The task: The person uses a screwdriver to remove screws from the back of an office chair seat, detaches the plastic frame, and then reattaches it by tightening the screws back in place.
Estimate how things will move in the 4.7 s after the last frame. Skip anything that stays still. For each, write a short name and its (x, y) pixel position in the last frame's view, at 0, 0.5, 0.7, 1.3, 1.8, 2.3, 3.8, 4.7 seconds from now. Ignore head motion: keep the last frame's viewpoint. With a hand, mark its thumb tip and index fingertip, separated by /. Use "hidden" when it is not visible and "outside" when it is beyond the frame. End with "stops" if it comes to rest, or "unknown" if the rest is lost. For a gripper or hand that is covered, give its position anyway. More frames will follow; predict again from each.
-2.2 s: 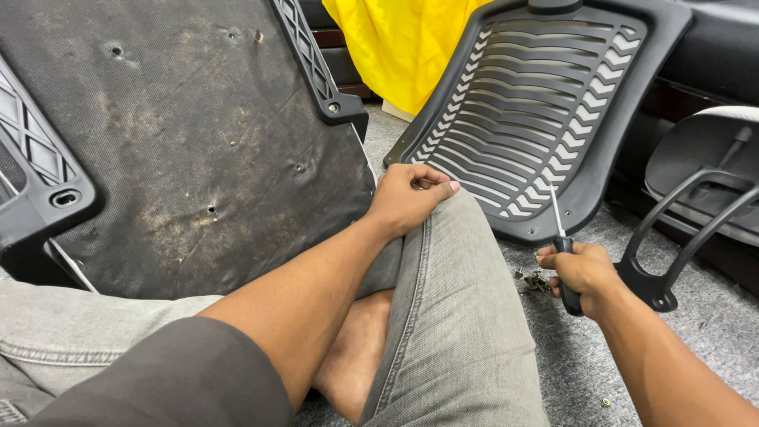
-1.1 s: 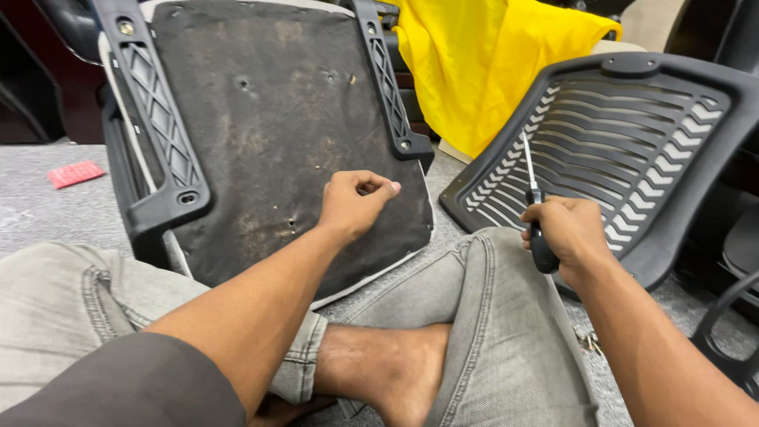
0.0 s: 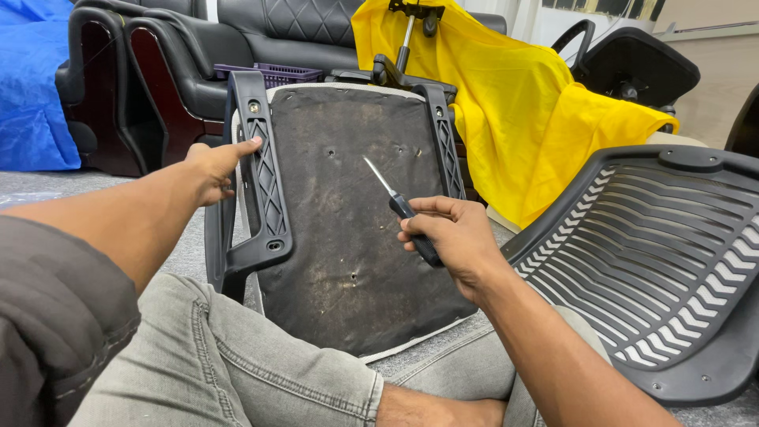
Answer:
black-handled screwdriver: (402, 208) (376, 196) (369, 194) (382, 125) (371, 88) (338, 87) (307, 49) (286, 51)
chair seat cushion with black underside: (358, 213) (358, 213) (364, 222) (401, 213) (394, 212) (394, 220) stops
black plastic armrest frame: (251, 184) (253, 189) (260, 191) (289, 170) (283, 168) (284, 171) stops
small metal screw: (253, 107) (253, 107) (260, 109) (296, 76) (285, 69) outside outside outside
left hand: (262, 146)/(223, 154) (277, 159)/(254, 172) (277, 151)/(255, 171) (310, 92)/(286, 107) (300, 88)/(288, 96) (301, 89)/(290, 95) (294, 94)/(291, 103) (294, 96)/(291, 104)
right hand: (407, 222)/(403, 211) (394, 214)/(395, 200) (385, 216)/(389, 200) (393, 140)/(421, 116) (369, 97)/(398, 75) (319, 91)/(356, 80) (293, 76)/outside (307, 89)/outside

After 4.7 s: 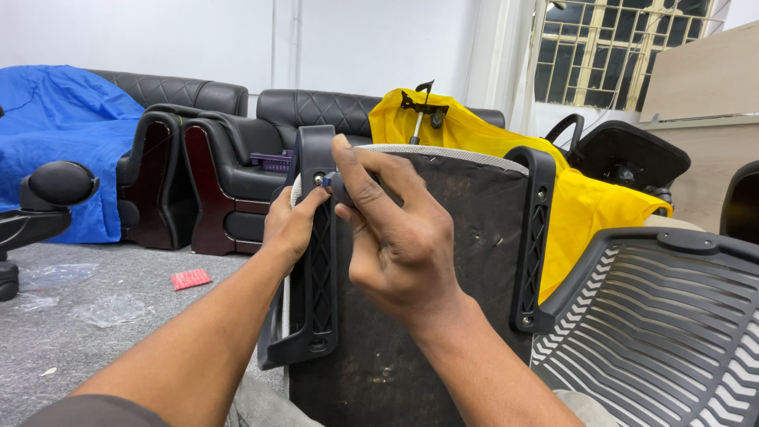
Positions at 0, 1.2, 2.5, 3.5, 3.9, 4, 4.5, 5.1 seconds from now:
black-handled screwdriver: (337, 186) (326, 190) hidden (312, 198) (341, 182) (338, 183) (323, 195) (324, 195)
right hand: (347, 207)/(332, 144) (334, 199)/(313, 146) (340, 215)/(301, 162) (305, 224)/(287, 173) (323, 220)/(306, 165) (314, 219)/(301, 168) (307, 219)/(290, 170) (324, 217)/(291, 165)

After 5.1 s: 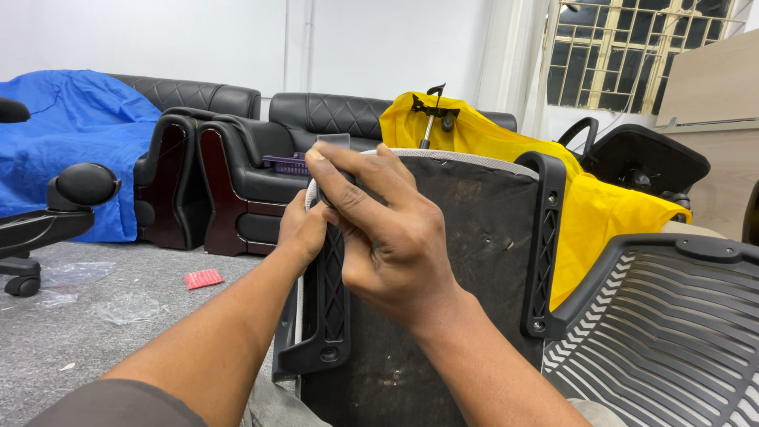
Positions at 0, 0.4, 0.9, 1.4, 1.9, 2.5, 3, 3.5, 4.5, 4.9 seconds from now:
black-handled screwdriver: (339, 191) (340, 191) (340, 191) (350, 179) (341, 199) (349, 192) (349, 190) hidden hidden (351, 188)
right hand: (339, 213)/(309, 162) (341, 209)/(312, 163) (335, 206)/(324, 153) (336, 201)/(307, 158) (338, 208)/(315, 156) (324, 227)/(323, 168) (328, 222)/(312, 160) (337, 209)/(320, 150) (328, 215)/(314, 154) (358, 210)/(339, 146)

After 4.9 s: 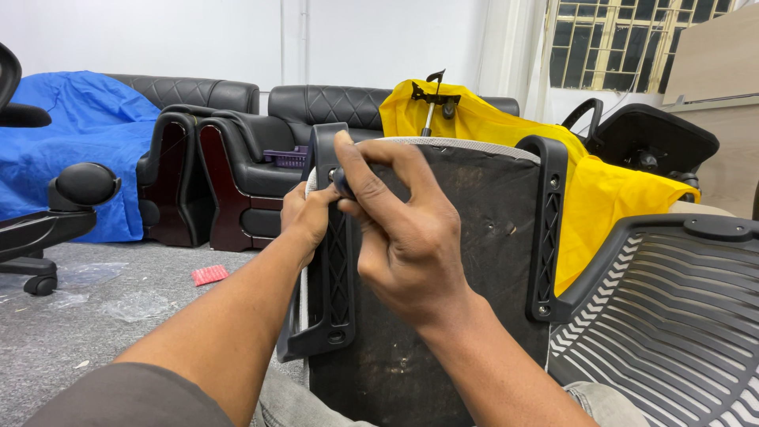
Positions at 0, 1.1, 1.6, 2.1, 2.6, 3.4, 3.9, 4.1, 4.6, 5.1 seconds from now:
black-handled screwdriver: (343, 183) (340, 185) (340, 188) (340, 190) (417, 260) hidden hidden hidden hidden hidden
left hand: (337, 186)/(335, 194) (341, 182)/(338, 194) (338, 187)/(336, 192) (338, 186)/(334, 189) (342, 182)/(328, 192) (341, 193)/(323, 194) (348, 195)/(324, 195) (346, 194)/(323, 192) (361, 208)/(319, 188) (361, 209)/(319, 187)
right hand: (352, 205)/(329, 141) (352, 202)/(326, 145) (349, 206)/(330, 151) (365, 203)/(335, 152) (412, 149)/(410, 134) (332, 188)/(339, 181) (336, 183)/(344, 182) stops

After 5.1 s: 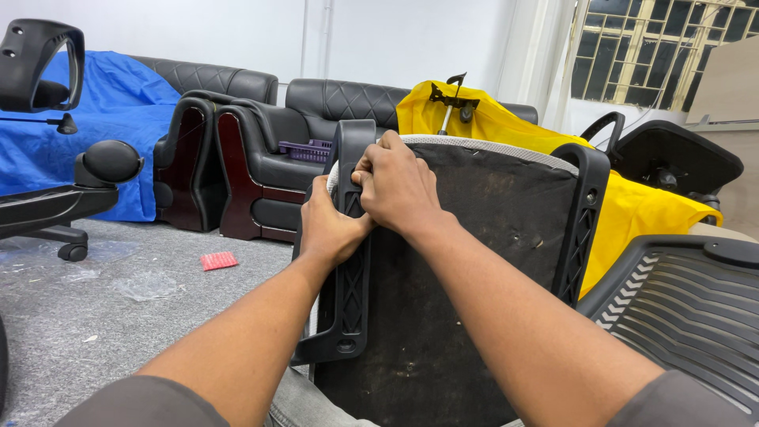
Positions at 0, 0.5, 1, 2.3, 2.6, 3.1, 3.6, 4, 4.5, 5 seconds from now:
black-handled screwdriver: hidden hidden hidden hidden hidden (440, 301) (483, 360) (493, 384) (509, 402) outside
chair seat cushion with black underside: (446, 291) (445, 291) (446, 292) (435, 288) (371, 280) stops
black plastic armrest frame: (339, 246) (340, 254) (339, 255) (328, 253) (328, 252) (362, 265) (390, 285) (406, 298) (413, 315) (409, 327)
left hand: (383, 208)/(340, 182) (380, 223)/(333, 168) (384, 219)/(343, 171) (376, 203)/(330, 179) (383, 210)/(339, 184) (414, 230)/(380, 201) (458, 292)/(441, 241) (483, 322)/(467, 265) (484, 344)/(478, 304) (490, 357)/(490, 329)
right hand: (358, 174)/(365, 175) (352, 183)/(359, 181) (349, 188)/(357, 183) (345, 192)/(355, 189) (354, 196)/(364, 194) (391, 215)/(401, 216) (453, 260)/(496, 248) (477, 289)/(499, 278) (494, 309)/(498, 313) (501, 339)/(514, 334)

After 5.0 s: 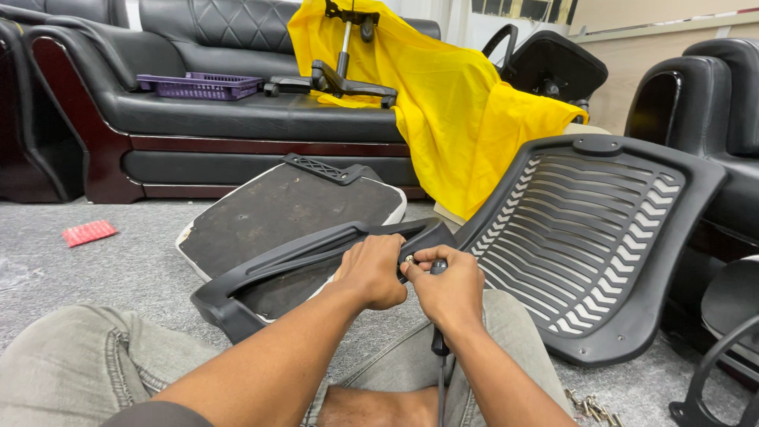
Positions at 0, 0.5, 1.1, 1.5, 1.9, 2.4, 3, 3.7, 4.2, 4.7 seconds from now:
black-handled screwdriver: (440, 342) (445, 351) (490, 346) (607, 374) outside outside (614, 380) (673, 406) outside (640, 414)
black plastic armrest frame: (314, 270) (318, 272) (329, 277) (324, 271) (326, 273) (327, 272) (368, 253) (552, 180) (577, 266) (556, 269)
left hand: (397, 285)/(397, 260) (402, 291)/(403, 265) (410, 299)/(417, 279) (439, 321)/(420, 314) (441, 332)/(423, 328) (436, 338)/(421, 325) (456, 333)/(472, 312) (529, 300)/(557, 277) (466, 304)/(480, 284) (441, 326)/(448, 305)
right hand: (405, 266)/(418, 260) (413, 267)/(421, 274) (490, 260)/(487, 269) (588, 299)/(582, 305) (618, 389)/(610, 394) (592, 385)/(595, 401) (556, 276)/(547, 298) (613, 314)/(628, 307) (617, 347)/(644, 360) (601, 335)/(633, 352)

